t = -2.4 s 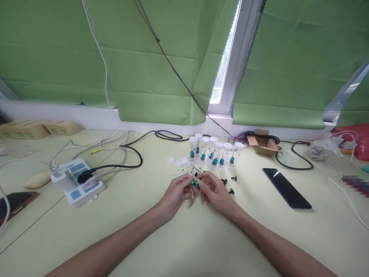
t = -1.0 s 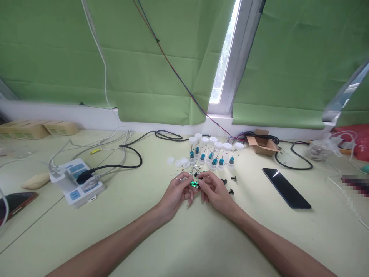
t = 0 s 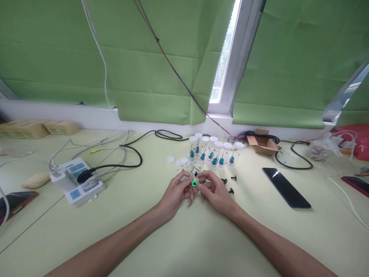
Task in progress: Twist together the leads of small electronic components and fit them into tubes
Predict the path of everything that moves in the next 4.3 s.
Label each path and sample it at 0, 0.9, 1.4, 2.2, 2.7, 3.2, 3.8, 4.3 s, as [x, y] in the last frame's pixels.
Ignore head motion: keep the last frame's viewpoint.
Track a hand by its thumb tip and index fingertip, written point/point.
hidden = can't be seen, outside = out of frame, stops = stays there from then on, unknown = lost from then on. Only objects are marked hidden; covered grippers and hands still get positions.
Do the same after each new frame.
left hand: [194, 175]/[192, 181] [195, 176]/[193, 182] [195, 176]/[193, 181] [196, 177]/[196, 183] [195, 178]/[199, 183] stops

